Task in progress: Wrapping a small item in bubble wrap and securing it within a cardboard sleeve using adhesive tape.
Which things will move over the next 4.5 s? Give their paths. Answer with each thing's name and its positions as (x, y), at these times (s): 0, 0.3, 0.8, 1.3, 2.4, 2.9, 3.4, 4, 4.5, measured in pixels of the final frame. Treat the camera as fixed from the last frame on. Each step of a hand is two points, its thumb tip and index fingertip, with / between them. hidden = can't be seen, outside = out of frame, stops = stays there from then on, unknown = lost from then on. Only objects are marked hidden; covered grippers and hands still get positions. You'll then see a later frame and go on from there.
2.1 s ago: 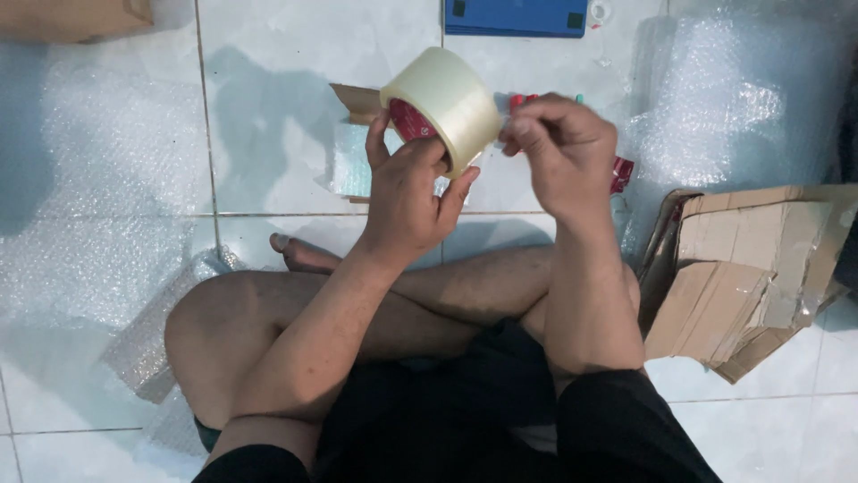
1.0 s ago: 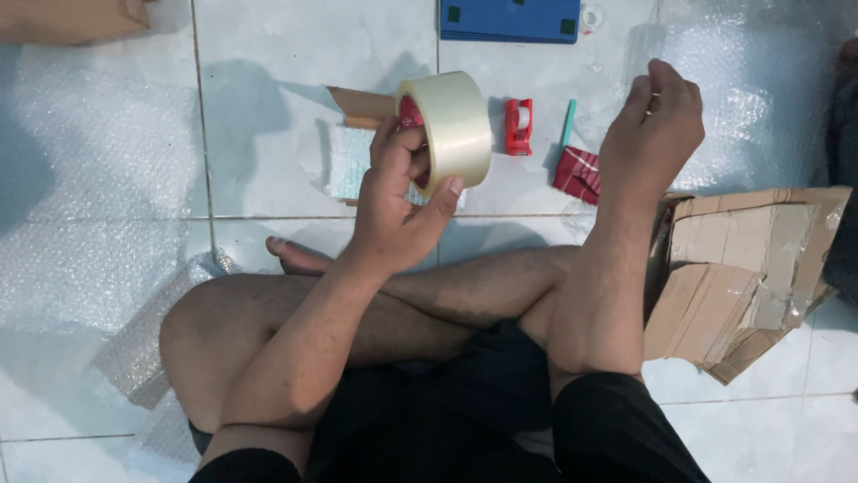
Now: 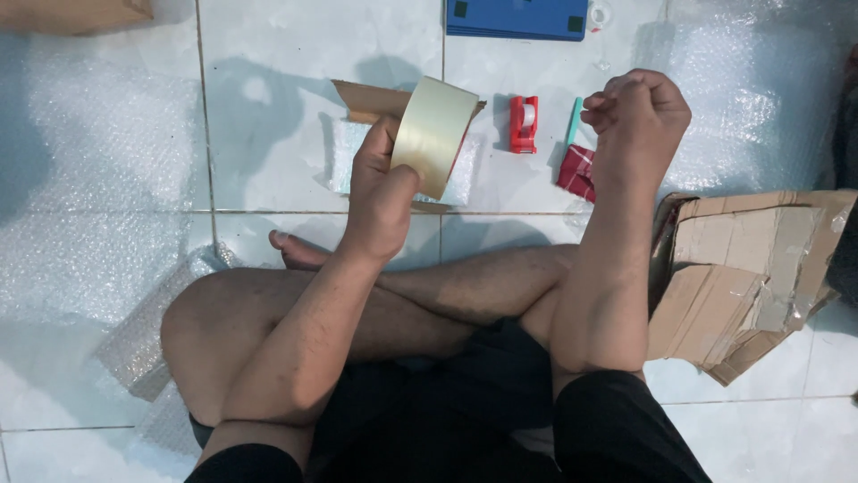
roll of clear packing tape: (434, 137) (428, 136) (428, 131) (428, 127) (437, 129) (431, 127) (436, 107) (429, 112) (428, 120)
left hand: (407, 182)/(418, 157) (404, 180)/(415, 159) (398, 179)/(410, 155) (407, 181)/(416, 153) (418, 179)/(430, 141) (423, 176)/(426, 149) (449, 170)/(442, 136) (454, 175)/(442, 153) (454, 179)/(443, 153)
right hand: (628, 92)/(617, 86) (635, 103)/(628, 97) (684, 93)/(681, 62) (673, 100)/(719, 51) (589, 107)/(609, 68) (438, 178)/(453, 107) (460, 150)/(477, 129) (478, 149)/(476, 136) (479, 157)/(480, 147)

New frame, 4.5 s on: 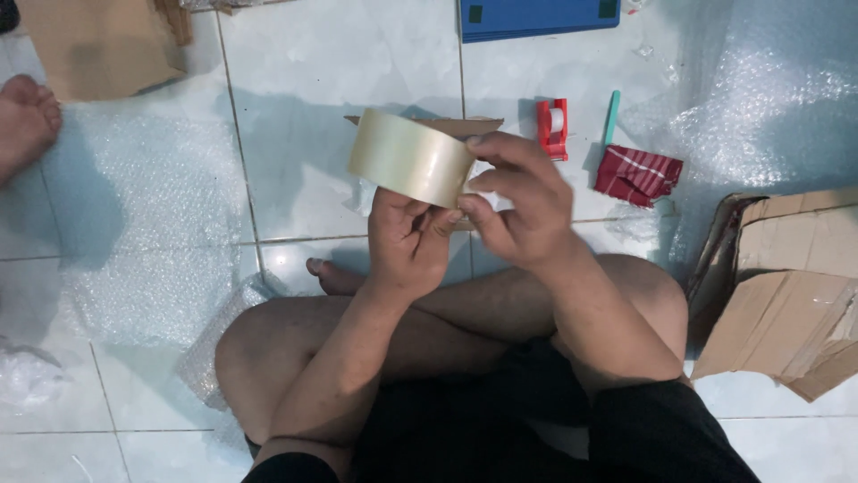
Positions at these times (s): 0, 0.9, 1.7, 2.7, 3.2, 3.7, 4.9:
roll of clear packing tape: (412, 157) (407, 150) (411, 148) (394, 159) (402, 149) (418, 149) (421, 138)
left hand: (451, 211)/(435, 186) (460, 208)/(438, 191) (459, 212)/(430, 179) (434, 211)/(408, 184) (449, 215)/(426, 184) (463, 211)/(442, 181) (454, 205)/(432, 169)
right hand: (465, 195)/(468, 182) (477, 159)/(479, 136) (464, 193)/(469, 162) (457, 202)/(456, 201) (470, 183)/(466, 177) (481, 181)/(479, 180) (470, 176)/(470, 169)

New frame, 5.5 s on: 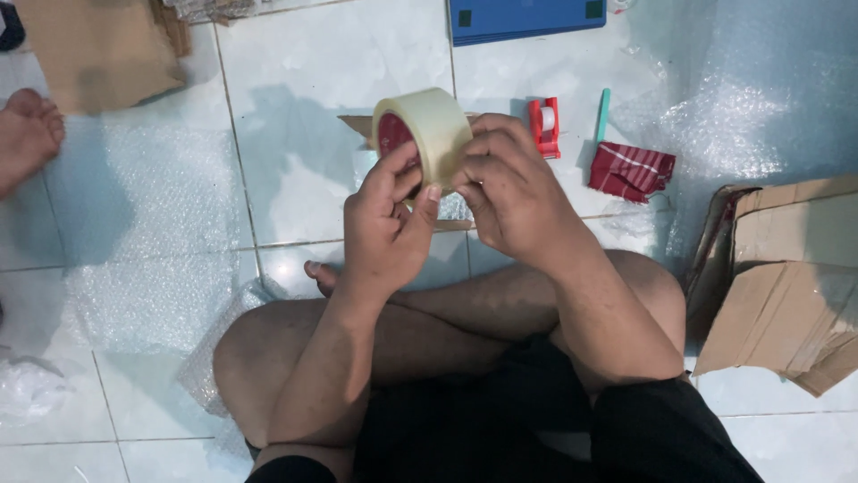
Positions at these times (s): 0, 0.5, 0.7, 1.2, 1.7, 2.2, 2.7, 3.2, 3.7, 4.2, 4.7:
roll of clear packing tape: (422, 140) (454, 200) (438, 195) (452, 197) (459, 193) (504, 189) (502, 187) (503, 194) (507, 198) (515, 201) (526, 212)
cardboard sleeve with bubble-wrapped item: (416, 172) (416, 172) (416, 172) (416, 172) (416, 172) (399, 183) (411, 186) (418, 188) (429, 192) (428, 179) (432, 262)
left hand: (432, 192)/(414, 144) (473, 215)/(455, 173) (456, 196)/(454, 186) (441, 174)/(452, 182) (471, 197)/(446, 148) (436, 190)/(395, 111) (417, 244)/(416, 188) (418, 205)/(419, 183) (419, 222)/(423, 194) (428, 197)/(435, 165) (413, 254)/(413, 248)
right hand: (452, 179)/(454, 177) (467, 177)/(469, 177) (467, 175)/(470, 178) (465, 198)/(456, 151) (466, 155)/(467, 160) (543, 105)/(543, 110) (529, 103)/(521, 111) (520, 113)/(502, 96) (518, 123)/(518, 127) (525, 122)/(528, 129) (535, 127)/(537, 134)

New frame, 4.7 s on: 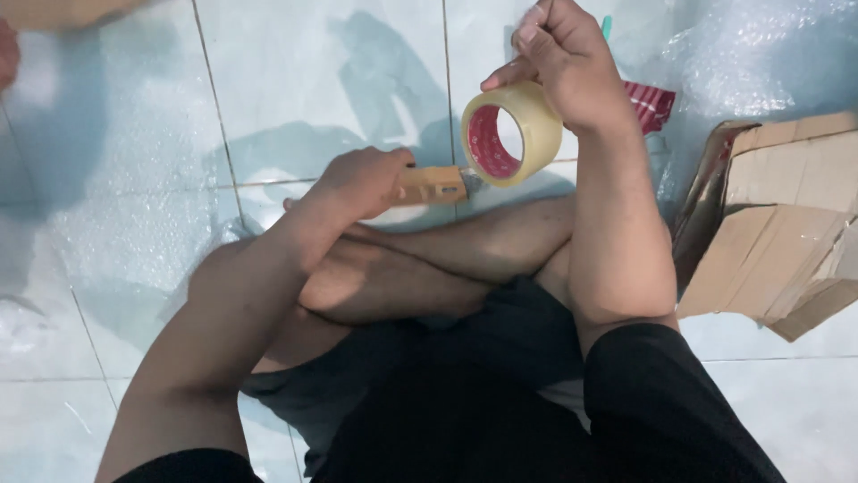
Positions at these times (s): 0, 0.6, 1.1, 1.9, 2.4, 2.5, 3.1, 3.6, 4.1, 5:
roll of clear packing tape: (511, 134) (495, 164) (489, 173) (493, 188) (489, 196) (484, 201) (446, 213) (426, 218) (441, 223) (438, 210)
cardboard sleeve with bubble-wrapped item: (409, 185) (412, 217) (420, 211) (406, 207) (409, 189) (412, 189) (414, 176) (414, 181) (415, 186) (384, 151)
left hand: (395, 188)/(395, 183) (410, 229)/(400, 228) (413, 229)/(411, 222) (418, 232)/(442, 227) (419, 203)/(423, 184) (419, 203)/(424, 179) (400, 183)/(408, 175) (403, 191)/(411, 189) (404, 196)/(412, 188) (412, 162)/(411, 158)
right hand: (524, 34)/(525, 41) (479, 84)/(480, 88) (466, 100)/(466, 104) (461, 120)/(461, 126) (457, 131)/(454, 136) (453, 140)/(448, 145) (419, 155)/(424, 160) (423, 148)/(425, 153) (442, 165)/(449, 175) (445, 149)/(449, 154)

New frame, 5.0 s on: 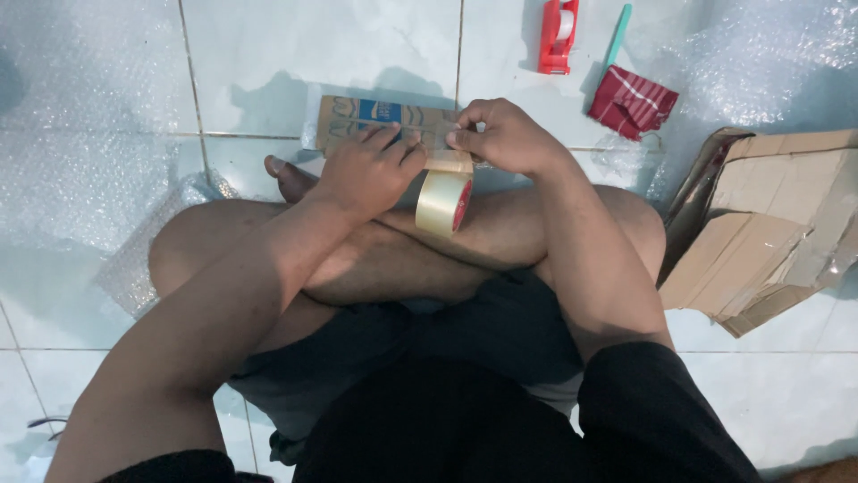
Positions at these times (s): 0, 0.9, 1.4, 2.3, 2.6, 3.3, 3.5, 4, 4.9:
roll of clear packing tape: (444, 203) (449, 195) (449, 195) (449, 195) (449, 195) (452, 123) (422, 89) (432, 106) (435, 116)
cardboard sleeve with bubble-wrapped item: (394, 133) (402, 123) (402, 122) (403, 126) (405, 127) (394, 76) (369, 55) (357, 50) (321, 47)
left hand: (422, 148)/(421, 144) (426, 148)/(426, 141) (432, 143)/(428, 138) (434, 148)/(427, 143) (432, 148)/(428, 141) (385, 96)/(389, 90) (352, 76)/(354, 57) (308, 56)/(311, 37) (275, 32)/(276, 14)
right hand: (458, 138)/(459, 144) (446, 122)/(465, 99) (431, 123)/(459, 99) (434, 152)/(449, 113) (437, 129)/(453, 106) (504, 80)/(524, 51) (424, 142)/(434, 112) (426, 133)/(450, 128) (426, 144)/(455, 125)

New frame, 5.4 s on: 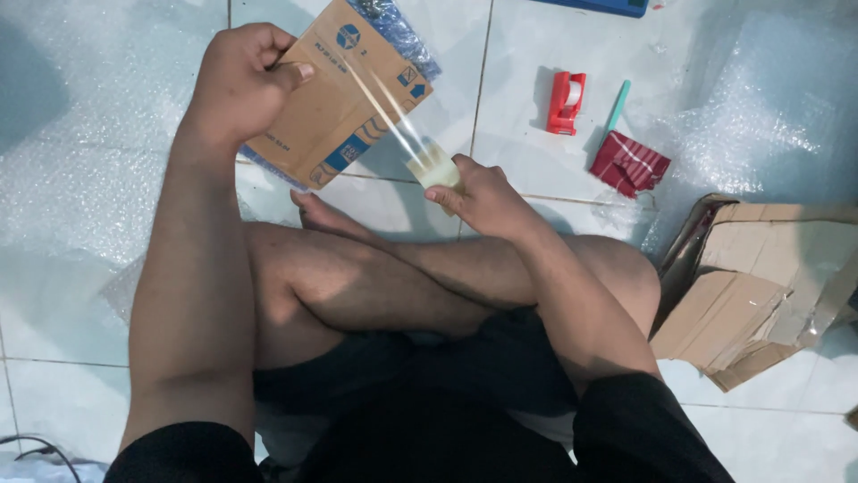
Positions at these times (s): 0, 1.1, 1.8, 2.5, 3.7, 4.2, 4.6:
roll of clear packing tape: (436, 170) hidden (459, 165) (451, 162) (480, 193) stops
cardboard sleeve with bubble-wrapped item: (339, 94) (404, 163) (409, 170) (438, 158) stops
teal cutter: (618, 106) (618, 106) (618, 106) (618, 106) (527, 139) (515, 159) (513, 157)
left hand: (300, 74)/(302, 57) (400, 132)/(401, 121) (409, 174)/(411, 145) (456, 168)/(449, 164) (488, 194)/(472, 197) (483, 194)/(472, 207) (482, 189)/(476, 194)
right hand: (428, 193)/(448, 184) (442, 179)/(453, 192) (452, 201)/(474, 153) (513, 154)/(508, 125) (562, 158)/(540, 152) (541, 166)/(534, 169) (537, 165)/(530, 171)

